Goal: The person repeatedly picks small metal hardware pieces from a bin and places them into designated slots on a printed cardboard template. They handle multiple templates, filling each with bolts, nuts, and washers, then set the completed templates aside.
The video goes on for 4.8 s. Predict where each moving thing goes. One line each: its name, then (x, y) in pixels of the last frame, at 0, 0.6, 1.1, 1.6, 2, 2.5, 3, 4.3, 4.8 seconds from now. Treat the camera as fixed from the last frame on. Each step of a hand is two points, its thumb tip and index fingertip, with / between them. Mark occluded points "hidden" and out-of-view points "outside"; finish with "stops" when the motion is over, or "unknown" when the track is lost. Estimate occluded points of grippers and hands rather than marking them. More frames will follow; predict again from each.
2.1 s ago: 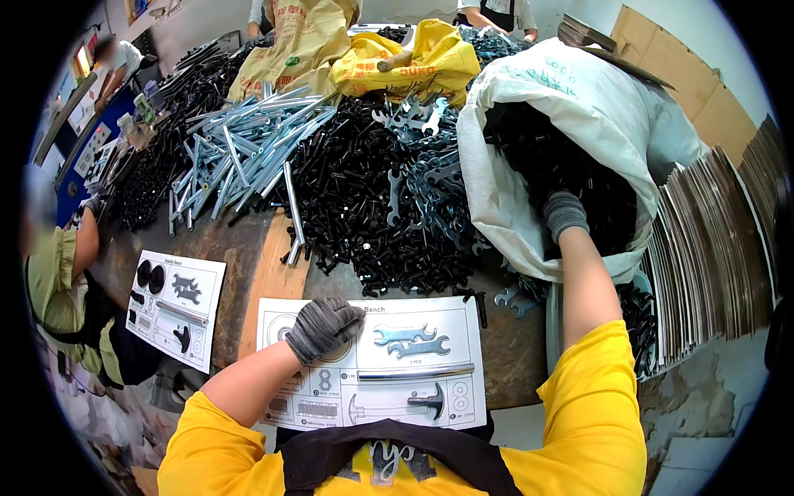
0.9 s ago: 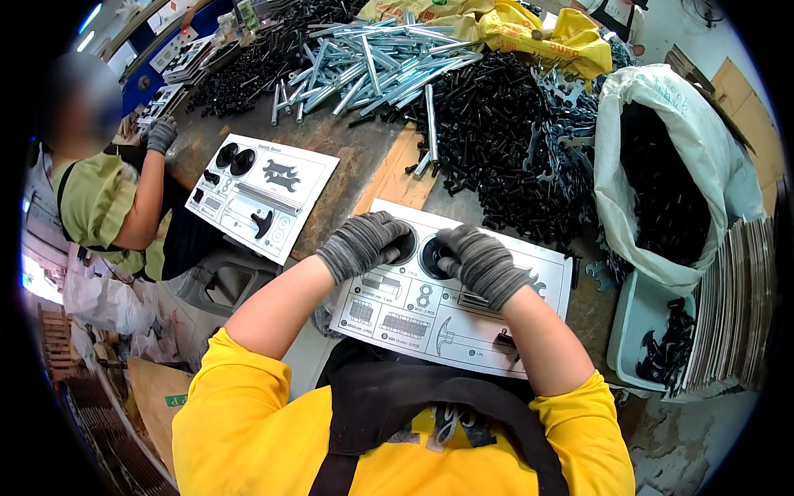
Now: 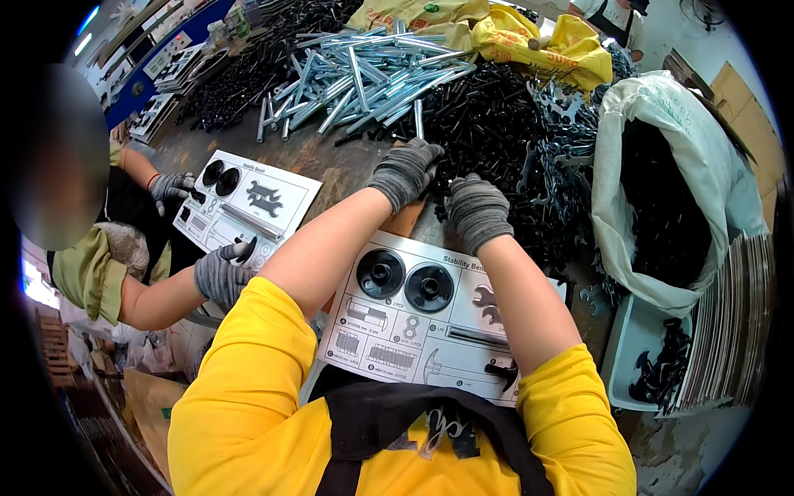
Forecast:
long black bolt: hidden hidden hidden (347, 306) (347, 306) (356, 304) (364, 302) hidden (368, 309)
long black bolt: hidden hidden (513, 274) (391, 320) (388, 325) (384, 330) (381, 335) (369, 316) (369, 316)
left hand: (433, 169)/(438, 151) (459, 184)/(450, 160) (439, 170)/(441, 157) (341, 305)/(346, 297) (341, 312)/(333, 306) (350, 309)/(343, 305) (346, 304)/(351, 294) (455, 219)/(453, 205) (433, 223)/(433, 207)
right hand: (458, 199)/(462, 192) (534, 206)/(531, 196) (526, 247)/(516, 235) (403, 328)/(404, 315) (407, 341)/(404, 318) (396, 326)/(400, 319) (402, 335)/(404, 322) (480, 252)/(478, 233) (471, 243)/(470, 233)

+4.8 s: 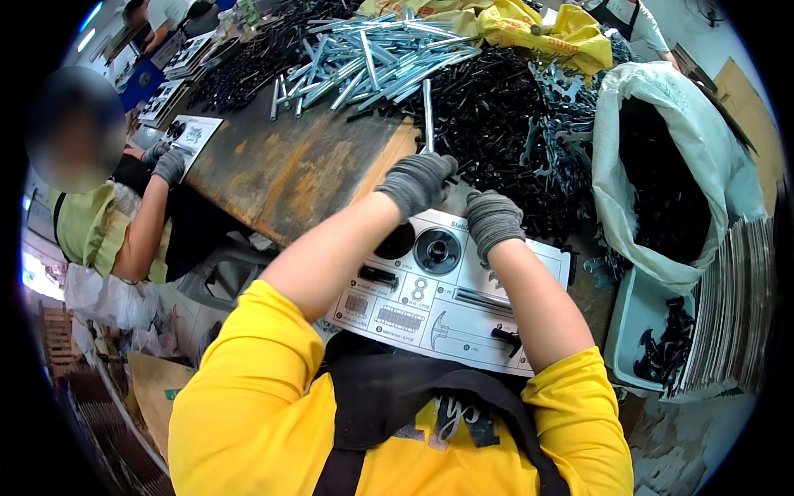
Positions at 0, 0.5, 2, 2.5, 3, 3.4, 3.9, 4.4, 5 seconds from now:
printed cardboard template: (444, 295) (444, 295) (444, 295) (444, 295) (444, 286) (443, 287) (418, 271) (311, 227) (276, 188)
short black bolts: (452, 180) (372, 291) (370, 291) (365, 295) (198, 185) stops
short black bolts: hidden (489, 199) (388, 294) (379, 296) (201, 187) stops
left hand: (443, 193)/(443, 178) (351, 298)/(359, 290) (353, 311)/(360, 285) (363, 317)/(367, 294) (340, 321)/(330, 288) (342, 324)/(343, 287) (307, 282)/(304, 259) (265, 255)/(277, 240) (230, 217)/(231, 213)
right hand: (479, 214)/(478, 206) (489, 216)/(486, 210) (376, 315)/(388, 302) (392, 322)/(387, 304) (566, 330)/(571, 313) (548, 339)/(560, 309) (536, 332)/(528, 304) (405, 282)/(387, 254) (503, 284)/(497, 265)

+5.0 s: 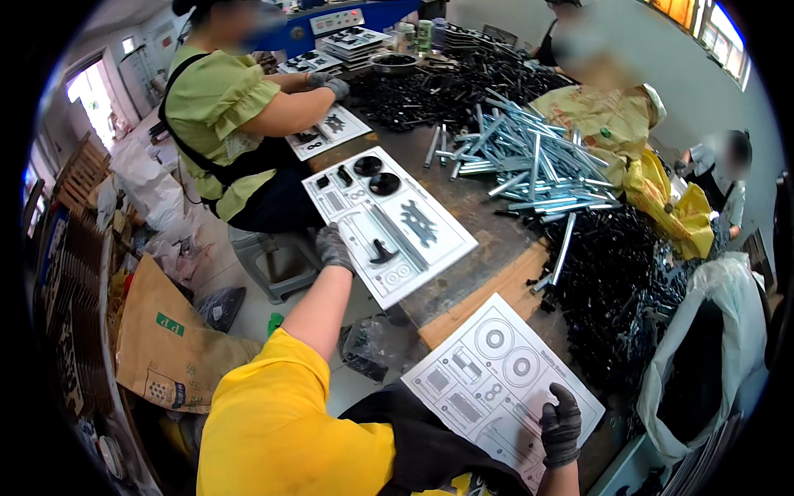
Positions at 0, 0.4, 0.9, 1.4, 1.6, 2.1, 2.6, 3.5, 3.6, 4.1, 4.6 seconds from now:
silver metal rod: (563, 248) (563, 248) (563, 248) (580, 338) (566, 434) (553, 433) (553, 432) (554, 432) (555, 432) stops
black T-handle knob: hidden hidden hidden hidden hidden (614, 495) (532, 462) (525, 459) (531, 449) (541, 452) (541, 452)
left hand: (332, 222)/(334, 218) (455, 222)/(458, 206) (547, 263)/(538, 256) (539, 342)/(542, 331) (531, 420)/(537, 412) (506, 411)/(517, 397) stops
right hand: (550, 410)/(554, 393) (548, 434)/(554, 421) (542, 468)/(552, 457) (621, 481)/(635, 476) (616, 487)/(626, 489) outside/(624, 487) (524, 475)/(529, 460) (523, 460)/(533, 454) (528, 455)/(534, 449) (645, 419)/(655, 411) (668, 404)/(674, 395)

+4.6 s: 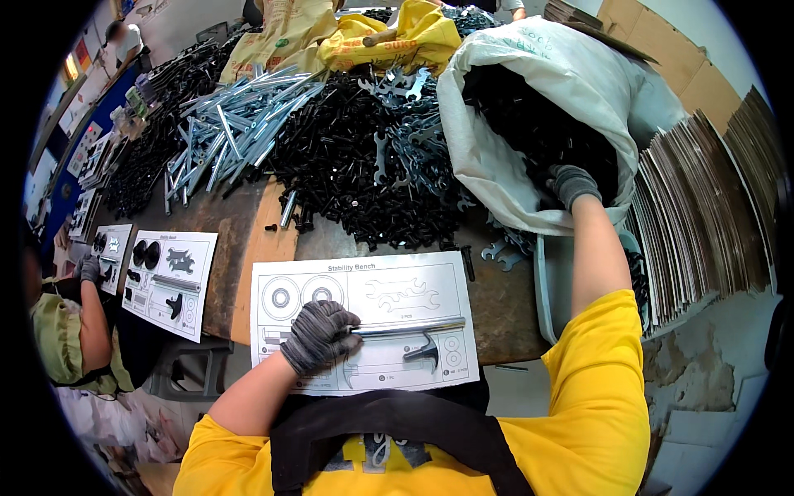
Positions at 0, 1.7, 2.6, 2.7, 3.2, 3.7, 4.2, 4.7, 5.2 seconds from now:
silver metal rod: (404, 327) (323, 352) stops
long black bolt: hidden hidden (273, 220) (252, 231) (265, 332) (272, 336) (273, 331) (287, 333) (286, 335)
long black bolt: hidden hidden hidden hidden (304, 340) (302, 341) (299, 342) (293, 338) (285, 341)
left hand: (355, 340)/(354, 325) (294, 253)/(286, 230) (263, 221)/(270, 216) (245, 238)/(254, 225) (257, 340)/(259, 331) (268, 341)/(259, 339) (270, 339)/(268, 333) (277, 341)/(277, 327) (271, 340)/(266, 321)
right hand: (549, 185)/(550, 173) (327, 241)/(323, 225) (315, 230)/(323, 212) (313, 226)/(320, 211) (323, 356)/(316, 337) (319, 354)/(319, 339) (304, 350)/(306, 339) (312, 347)/(313, 334) (347, 313)/(341, 295)

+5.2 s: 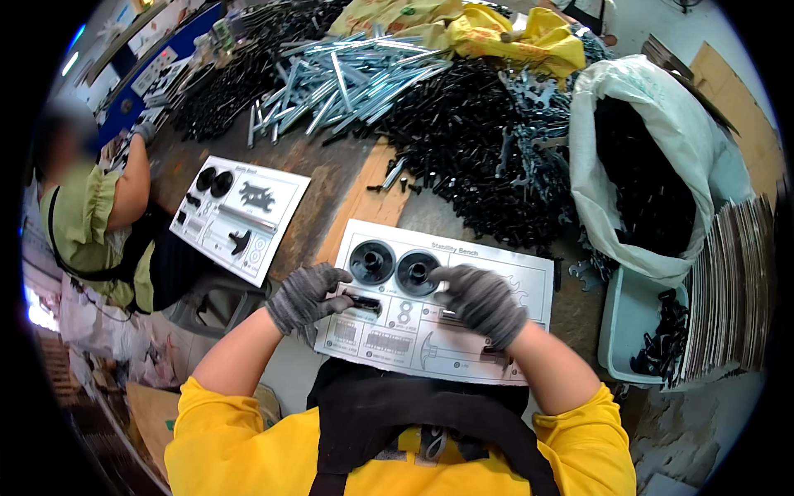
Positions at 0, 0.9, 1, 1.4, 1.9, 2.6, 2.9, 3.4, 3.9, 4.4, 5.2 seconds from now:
flat silver wrench: hidden (534, 186) (539, 196) (521, 275) (499, 303) (498, 296) stops
left hand: (349, 301)/(348, 280) (504, 158)/(511, 126) (505, 154)/(512, 123) (500, 152)/(505, 135) (476, 273)/(479, 258) (468, 279)/(473, 271) (468, 278)/(473, 270) (503, 205)/(516, 189) (495, 162)/(502, 153) (372, 294)/(387, 287) (343, 339)/(350, 323)
right hand: (442, 293)/(441, 274) (545, 194)/(547, 189) (555, 202)/(554, 200) (515, 272)/(506, 265) (512, 308)/(518, 292) (512, 302)/(520, 287) (511, 304)/(518, 290) (524, 234)/(525, 217) (544, 216)/(545, 207) (446, 268)/(445, 259) (369, 340)/(370, 327)

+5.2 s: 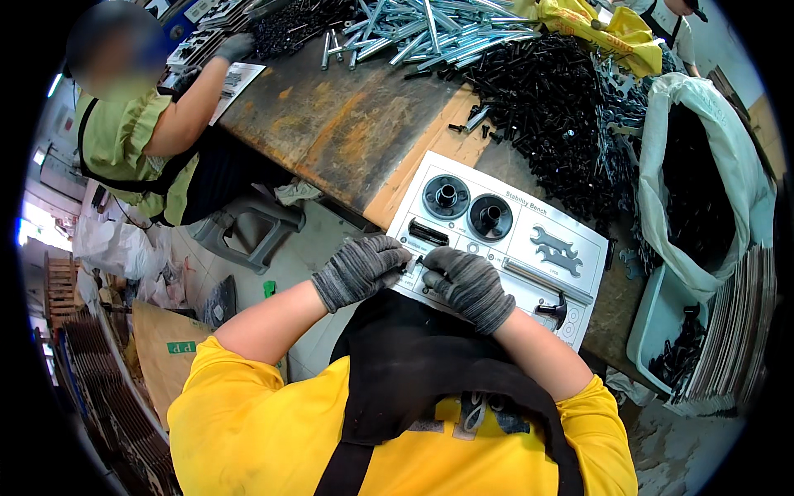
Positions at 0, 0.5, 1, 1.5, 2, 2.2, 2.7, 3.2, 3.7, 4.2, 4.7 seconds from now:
printed cardboard template: (494, 253) (494, 253) (494, 253) (494, 253) (487, 252) (457, 233) (352, 170) (319, 136) (305, 130) (321, 139) (319, 139)
short black bolts: (404, 264) (409, 264) (404, 268) (390, 267) (237, 132) stops
short black bolts: (422, 260) (432, 263) (414, 272) (241, 130) stops
left hand: (395, 273)/(408, 257) (401, 278)/(414, 249) (405, 282)/(420, 255) (401, 282)/(414, 253) (368, 264)/(371, 253) (328, 225)/(331, 218) (303, 207)/(316, 195) (279, 175)/(280, 169) (248, 151)/(235, 148) (226, 127)/(221, 122) (229, 129)/(225, 119)
right hand: (427, 277)/(429, 264) (430, 279)/(443, 269) (429, 290)/(432, 271) (597, 305)/(601, 290) (590, 321)/(590, 303) (563, 317)/(562, 297) (430, 238)/(420, 219) (426, 229)/(416, 208) (471, 228)/(464, 218) (471, 234)/(467, 228) (470, 232)/(467, 228)

